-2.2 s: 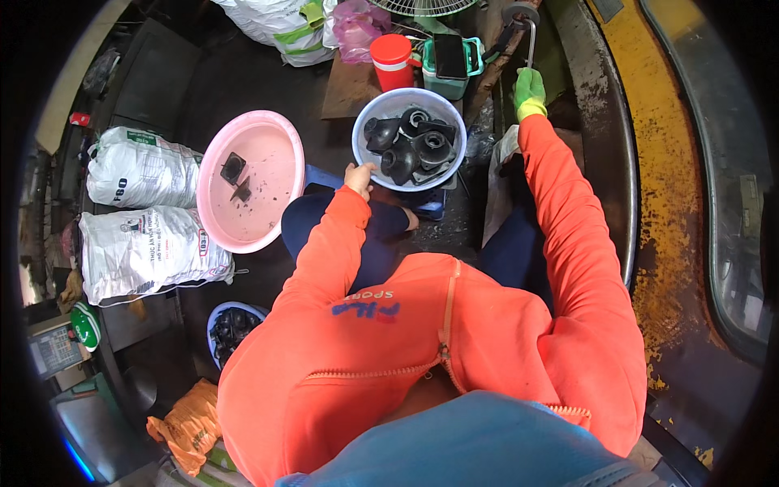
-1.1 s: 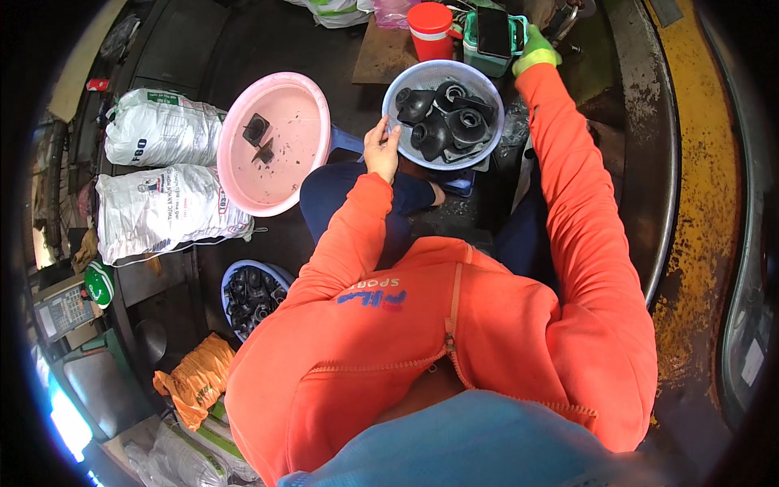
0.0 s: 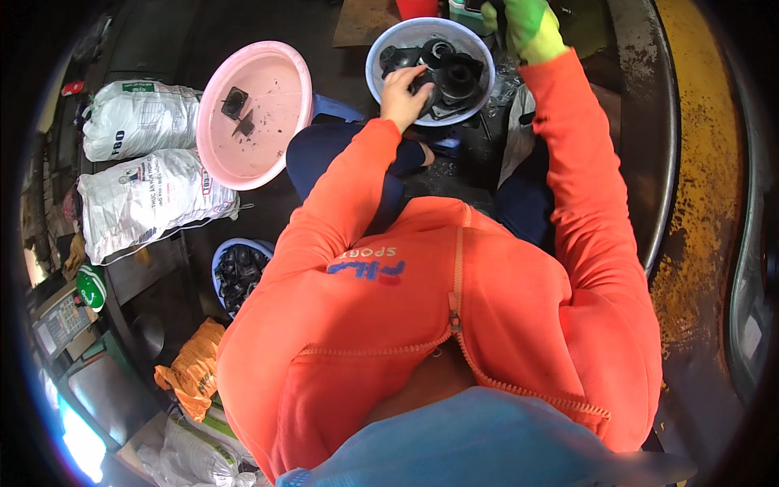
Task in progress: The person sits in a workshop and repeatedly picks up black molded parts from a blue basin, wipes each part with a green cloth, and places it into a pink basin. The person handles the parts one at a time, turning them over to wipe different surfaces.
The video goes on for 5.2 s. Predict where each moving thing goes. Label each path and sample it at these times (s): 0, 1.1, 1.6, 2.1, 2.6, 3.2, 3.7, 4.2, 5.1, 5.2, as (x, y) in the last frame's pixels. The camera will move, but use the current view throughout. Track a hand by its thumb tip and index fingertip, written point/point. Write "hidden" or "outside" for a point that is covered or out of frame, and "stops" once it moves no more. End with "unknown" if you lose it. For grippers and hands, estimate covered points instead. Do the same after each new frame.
black molded flanged part: (422, 90) (512, 100) (512, 140) (510, 80) (507, 98) (500, 155) (511, 92) (505, 155) (439, 43) (438, 46)
left hand: (431, 87)/(423, 67) (540, 128)/(520, 81) (514, 182)/(537, 148) (520, 122)/(510, 47) (522, 128)/(523, 86) (480, 204)/(532, 170) (529, 119)/(519, 78) (505, 192)/(538, 160) (422, 30)/(440, 23) (421, 34)/(441, 25)
right hand: outside (495, 105)/(490, 67) (499, 139)/(480, 100) (499, 89)/(494, 52) (479, 117)/(479, 69) (475, 126)/(462, 91) (483, 99)/(481, 60) (487, 132)/(469, 100) unknown

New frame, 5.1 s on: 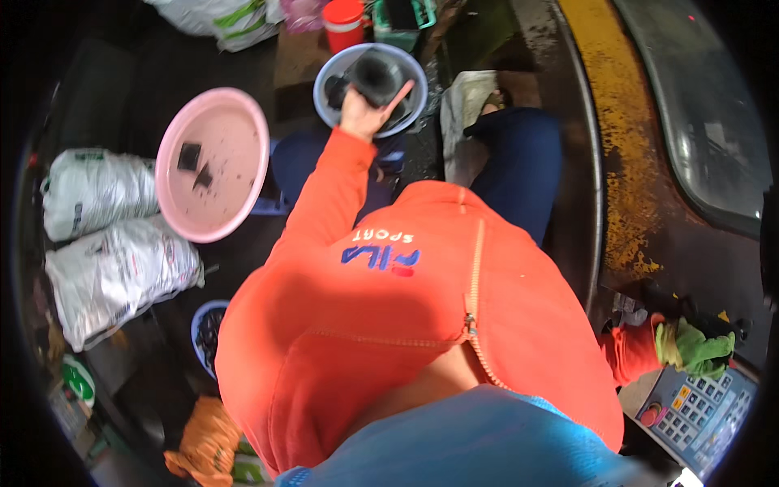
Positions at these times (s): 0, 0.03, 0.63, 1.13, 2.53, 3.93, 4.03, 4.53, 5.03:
black molded flanged part: (376, 78) (375, 81) (373, 98) (359, 113) (559, 106) (318, 105) (330, 117) (340, 128) (336, 129)
black molded flanged part: hidden hidden hidden hidden (626, 43) (228, 184) stops
small dark-handled trimming knife: hidden hidden (727, 263) hidden (697, 90) (650, 133) (646, 136) (669, 214) (690, 266)
yellow sliding machine door with window: (682, 122) (682, 122) (648, 49) outside outside (670, 37) (716, 117) stops
left hand: (362, 70)/(376, 60) (361, 73)/(376, 62) (361, 89)/(376, 89) (344, 90)/(356, 86) (595, 63)/(598, 53) (295, 110)/(306, 99) (310, 112)/(327, 97) (327, 121)/(336, 116) (319, 126)/(330, 123)
right hand: (707, 341)/(716, 323) (707, 341)/(716, 324) (747, 290)/(751, 263) (733, 173)/(728, 173) (686, 78)/(672, 60) (673, 125)/(684, 120) (671, 118)/(684, 114) (718, 237)/(716, 216) (719, 309)/(724, 298)

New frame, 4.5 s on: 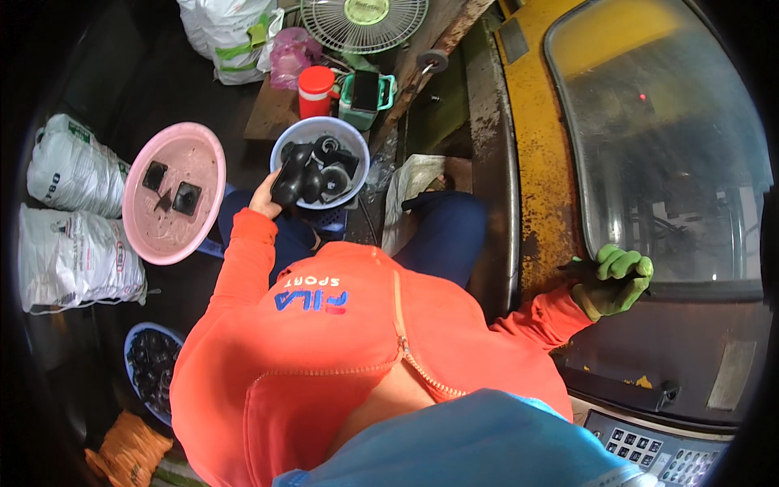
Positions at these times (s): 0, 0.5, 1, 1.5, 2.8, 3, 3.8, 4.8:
black molded flanged part: (291, 178) (288, 178) (287, 181) (286, 183) (284, 185) (281, 187) (377, 151) (338, 167)
small dark-handled trimming knife: (584, 268) (613, 317) (615, 312) (615, 312) (615, 313) (612, 312) (420, 154) (371, 164)
left hand: (281, 168)/(290, 165) (274, 171)/(284, 172) (272, 176)/(282, 176) (272, 178)/(280, 177) (272, 179)/(278, 179) (272, 179)/(276, 180) (376, 171)/(376, 112) (329, 143)/(348, 137)
right hand: (643, 282)/(639, 262) (652, 354)/(657, 342) (654, 353)/(660, 338) (653, 353)/(660, 339) (652, 358)/(661, 341) (653, 358)/(665, 339) (401, 152)/(390, 149) (380, 172)/(374, 160)

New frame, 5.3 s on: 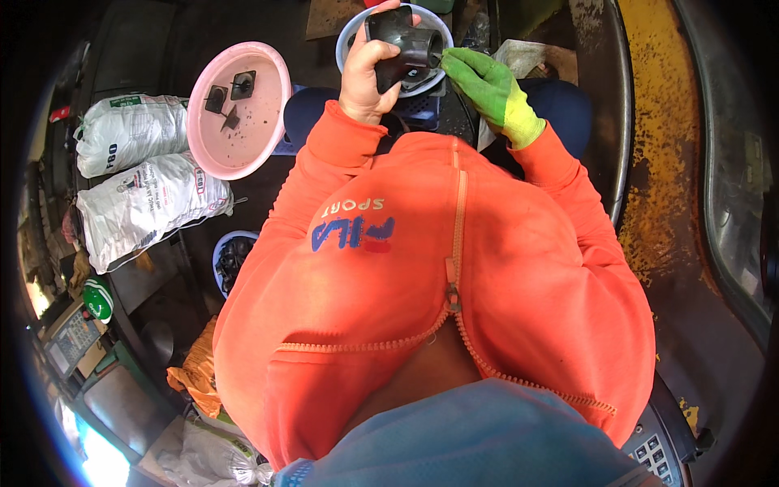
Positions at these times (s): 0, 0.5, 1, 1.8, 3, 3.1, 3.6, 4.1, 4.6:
black molded flanged part: (402, 47) (404, 43) (421, 53) (390, 55) (244, 108) (227, 154) hidden hidden hidden
small dark-handled trimming knife: (442, 57) (439, 77) (471, 32) (437, 53) (482, 69) (484, 69) (491, 72) (485, 75) (501, 65)
left hand: (393, 48)/(399, 3) (408, 68)/(391, 11) (433, 113)/outside (376, 56)/(400, 8) (246, 116)/(223, 103) (215, 164)/(212, 156) (293, 254)/(299, 254) (261, 236)/(264, 233) (380, 76)/(368, 59)
right hand: (445, 65)/(436, 58) (451, 64)/(431, 85) (455, 42)/(437, 23) (443, 64)/(437, 48) outside/(448, 4) (463, 7)/(452, 15) (470, 31)/(460, 39) (473, 40)/(457, 40) (502, 40)/(486, 36)

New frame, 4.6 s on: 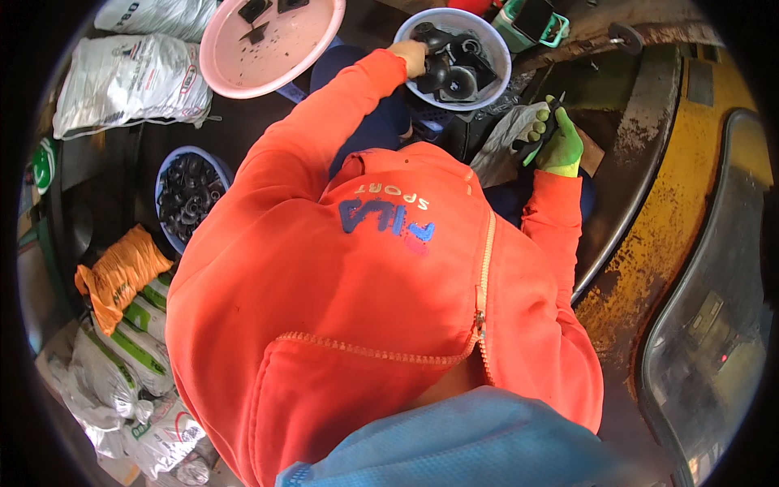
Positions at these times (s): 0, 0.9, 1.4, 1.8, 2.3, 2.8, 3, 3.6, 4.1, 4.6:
black molded flanged part: (432, 72) (521, 99) (524, 108) (507, 137) (538, 98) (524, 108) (512, 129) (529, 116) (496, 147) (531, 102)
left hand: (427, 72)/(425, 51) (533, 116)/(535, 75) (538, 125)/(542, 92) (503, 158)/(532, 139) (541, 119)/(546, 72) (528, 128)/(548, 96) (510, 146)/(542, 121) (534, 143)/(554, 104) (483, 177)/(529, 157) (541, 122)/(546, 85)
right hand: (560, 112)/(547, 100) (516, 96)/(522, 71) (498, 102)/(505, 80) (505, 116)/(494, 86) (495, 94)/(522, 70) (491, 118)/(506, 79) (504, 123)/(495, 93) (494, 125)/(518, 79) (484, 134)/(479, 100) (502, 97)/(526, 65)

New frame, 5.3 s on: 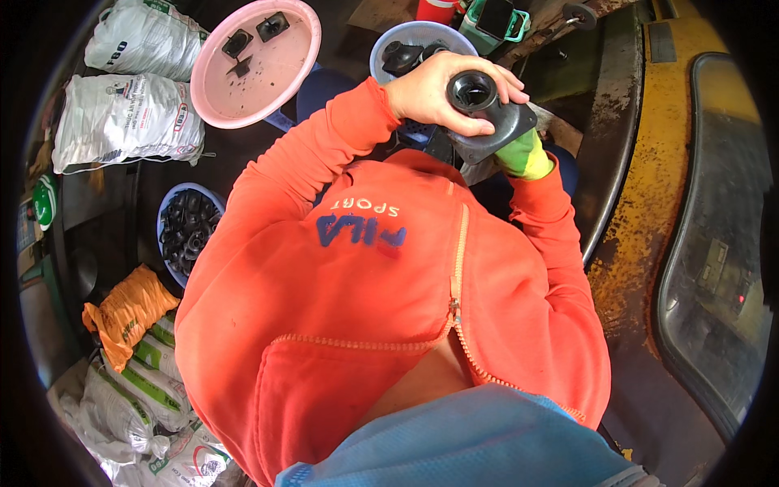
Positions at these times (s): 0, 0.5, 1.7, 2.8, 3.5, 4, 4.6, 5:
black molded flanged part: (486, 114) (423, 36) (434, 79) (438, 40) (459, 67) (421, 68) (418, 76) (420, 67)
small dark-handled trimming knife: hidden (488, 98) (474, 81) (466, 74) (505, 65) (470, 74) (460, 80) (464, 66)
left hand: (486, 132)/(504, 104) (416, 20)/(461, 19) (420, 37)/(452, 56) (435, 61)/(443, 3) (434, 113)/(429, 9) (399, 41)/(446, 30) (410, 29)/(444, 38) (362, 12)/(454, 36)
right hand: (461, 119)/(460, 82) (494, 84)/(469, 97) (486, 92)/(480, 75) (472, 86)/(455, 75) (483, 71)/(471, 47) (481, 81)/(475, 62) (469, 94)/(464, 71) (471, 82)/(463, 62)

